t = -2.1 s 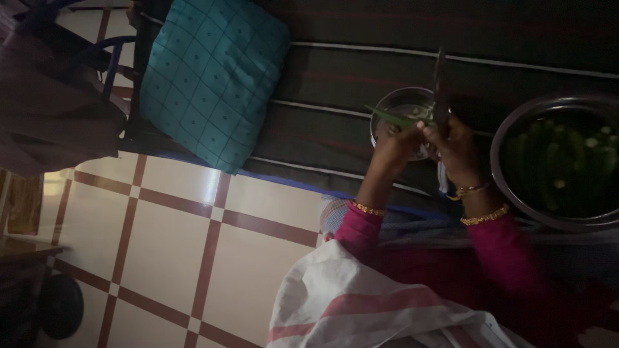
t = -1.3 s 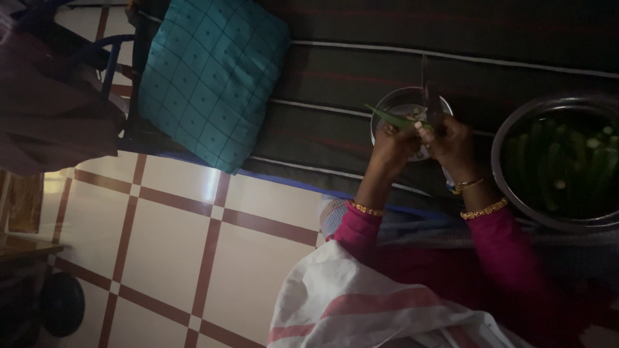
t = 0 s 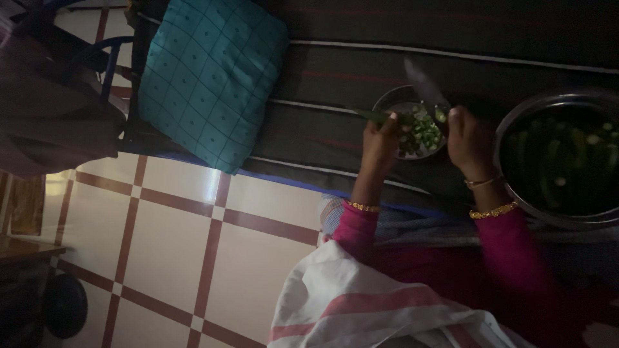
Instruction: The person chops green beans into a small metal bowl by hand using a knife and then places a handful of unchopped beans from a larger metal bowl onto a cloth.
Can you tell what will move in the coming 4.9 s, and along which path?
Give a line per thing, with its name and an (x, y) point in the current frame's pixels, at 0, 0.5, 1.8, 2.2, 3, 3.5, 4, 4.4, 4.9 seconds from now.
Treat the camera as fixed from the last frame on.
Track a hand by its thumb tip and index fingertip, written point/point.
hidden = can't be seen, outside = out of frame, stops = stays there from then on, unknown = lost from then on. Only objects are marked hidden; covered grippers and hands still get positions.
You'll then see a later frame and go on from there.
kitchen knife with blue and white handle: (438, 105) (437, 102) (439, 105) (435, 105) (424, 114) (438, 101) (437, 101) (436, 99) (442, 102)
green bean pod (okra): (375, 117) (388, 117) (396, 117) (395, 116) (395, 116) (388, 114) (392, 116) (397, 114) (402, 116)
left hand: (394, 113)/(396, 112) (408, 123)/(405, 115) (417, 125)/(420, 119) (416, 122)/(417, 114) (410, 123)/(415, 113) (407, 118)/(403, 109) (410, 119)/(410, 113) (414, 118)/(415, 110) (417, 122)/(422, 114)
right hand: (451, 109)/(450, 123) (436, 115)/(434, 116) (420, 128)/(427, 127) (418, 126)/(422, 122) (413, 131)/(420, 112) (448, 105)/(443, 123) (441, 110)/(432, 115) (440, 112)/(428, 114) (422, 126)/(429, 124)

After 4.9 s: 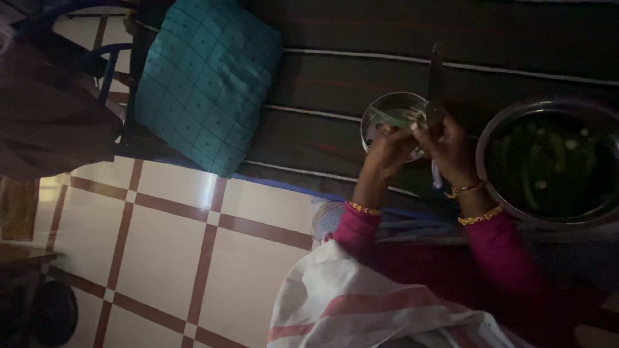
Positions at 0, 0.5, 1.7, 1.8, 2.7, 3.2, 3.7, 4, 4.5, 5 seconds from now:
kitchen knife with blue and white handle: (435, 107) (438, 107) (434, 110) (434, 111) (426, 110) (429, 107) (428, 110) (427, 109) (426, 111) (420, 112)
green bean pod (okra): (397, 122) (393, 120) (392, 122) (393, 122) (383, 120) (390, 120) (393, 124) (392, 122) (390, 125) (388, 125)
left hand: (411, 128)/(416, 119) (414, 125)/(419, 119) (413, 129)/(417, 122) (412, 129)/(415, 124) (400, 122)/(403, 118) (405, 122)/(406, 115) (410, 125)/(411, 120) (410, 125)/(409, 120) (409, 128)/(406, 124) (403, 131)/(404, 131)
right hand: (416, 131)/(423, 129) (420, 130)/(424, 114) (413, 135)/(424, 118) (413, 136)/(425, 117) (426, 120)/(432, 127) (421, 130)/(421, 124) (415, 132)/(419, 128) (413, 132)/(420, 125) (411, 135)/(416, 132) (407, 131)/(408, 129)

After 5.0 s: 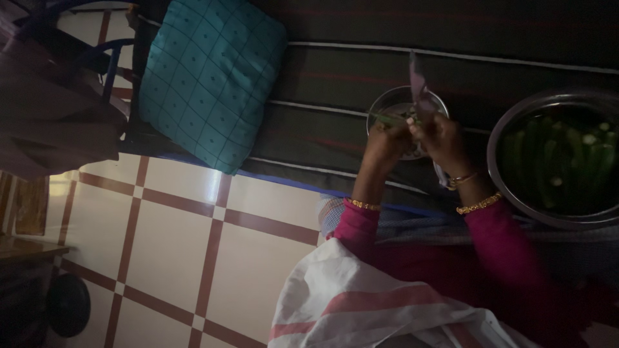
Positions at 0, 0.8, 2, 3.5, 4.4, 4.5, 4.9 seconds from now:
left hand: (407, 126)/(408, 126) (403, 122)/(407, 119) (404, 119)/(406, 115) (411, 122)/(413, 118) (407, 114)/(407, 116) (402, 116)/(399, 114) (402, 118)/(400, 112)
right hand: (411, 126)/(412, 124) (408, 127)/(406, 128) (435, 110)/(419, 115) (415, 127)/(420, 127) (413, 121)/(414, 121) (432, 111)/(420, 114) (429, 116)/(439, 120)

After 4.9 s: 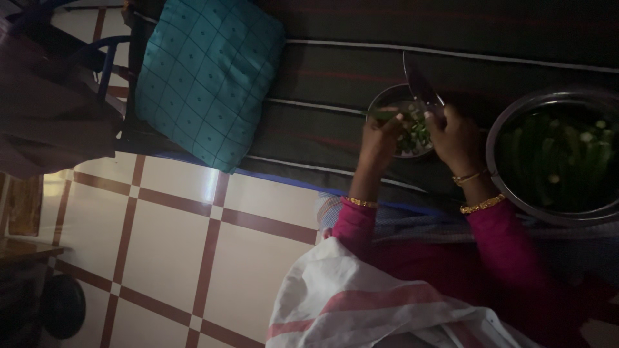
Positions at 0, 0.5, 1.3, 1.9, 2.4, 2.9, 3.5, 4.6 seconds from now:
green bean pod (okra): (385, 115) (394, 117) (395, 120) (397, 121) (394, 121) (396, 118) (397, 118) (386, 117)
left hand: (400, 117)/(398, 111) (407, 119)/(408, 114) (407, 120)/(411, 118) (410, 124)/(413, 119) (410, 121)/(410, 121) (407, 118)/(411, 118) (414, 118)/(416, 116) (400, 117)/(396, 109)
right hand: (427, 115)/(437, 119) (435, 112)/(422, 113) (412, 126)/(422, 127) (413, 128)/(420, 120) (413, 130)/(424, 121) (413, 125)/(414, 121) (416, 124)/(418, 124) (422, 120)/(440, 119)

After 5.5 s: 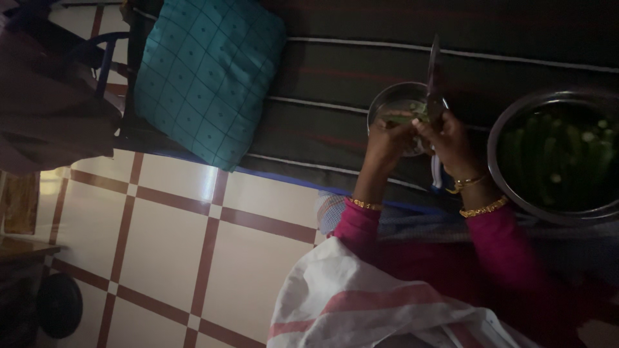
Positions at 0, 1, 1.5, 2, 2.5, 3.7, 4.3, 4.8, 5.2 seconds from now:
kitchen knife with blue and white handle: (433, 102) (419, 107) (428, 100) (435, 99) (437, 99) (426, 105) (426, 102) (427, 100) (432, 100)
green bean pod (okra): (400, 118) (392, 117) (390, 115) (400, 113) (404, 116) (402, 118) (388, 115) (392, 116) (398, 115)
left hand: (413, 122)/(409, 115) (400, 122)/(403, 113) (406, 116)/(401, 110) (411, 116)/(410, 110) (413, 120)/(412, 116) (412, 119)/(407, 113) (402, 114)/(396, 107) (405, 118)/(398, 106) (409, 115)/(407, 108)
right hand: (417, 123)/(422, 121) (412, 120)/(418, 124) (432, 113)/(427, 110) (442, 113)/(429, 111) (418, 120)/(423, 115) (414, 122)/(418, 119) (428, 114)/(435, 117) (431, 114)/(442, 121) (444, 105)/(425, 109)

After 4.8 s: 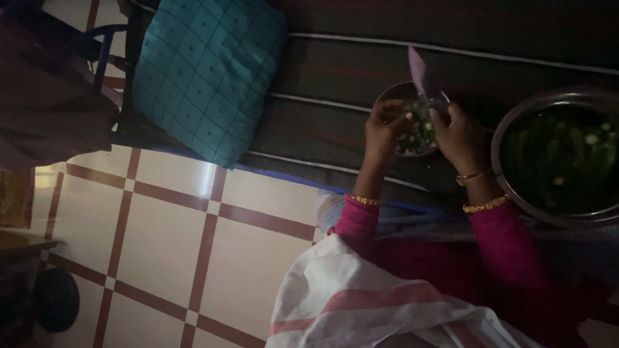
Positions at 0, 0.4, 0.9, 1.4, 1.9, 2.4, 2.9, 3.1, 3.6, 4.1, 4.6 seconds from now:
green bean pod (okra): (395, 114) (400, 114) (403, 116) (402, 117) (402, 117) (401, 117) (405, 118) (405, 118) (408, 118) (399, 118) (410, 119)
left hand: (407, 116)/(400, 104) (411, 113)/(410, 106) (419, 113)/(419, 109) (413, 116)/(416, 112) (413, 118)/(416, 114) (414, 117)/(415, 113) (416, 118)/(419, 113) (416, 115)/(419, 110) (415, 116)/(415, 110) (406, 116)/(402, 107) (415, 121)/(411, 114)
right hand: (433, 113)/(444, 120) (447, 103)/(428, 108) (425, 117)/(425, 115) (424, 119)/(423, 115) (422, 122)/(419, 119) (423, 121)/(426, 109) (422, 122)/(425, 119) (421, 119)/(425, 120) (423, 120)/(418, 116) (441, 113)/(441, 126) (445, 108)/(429, 115)

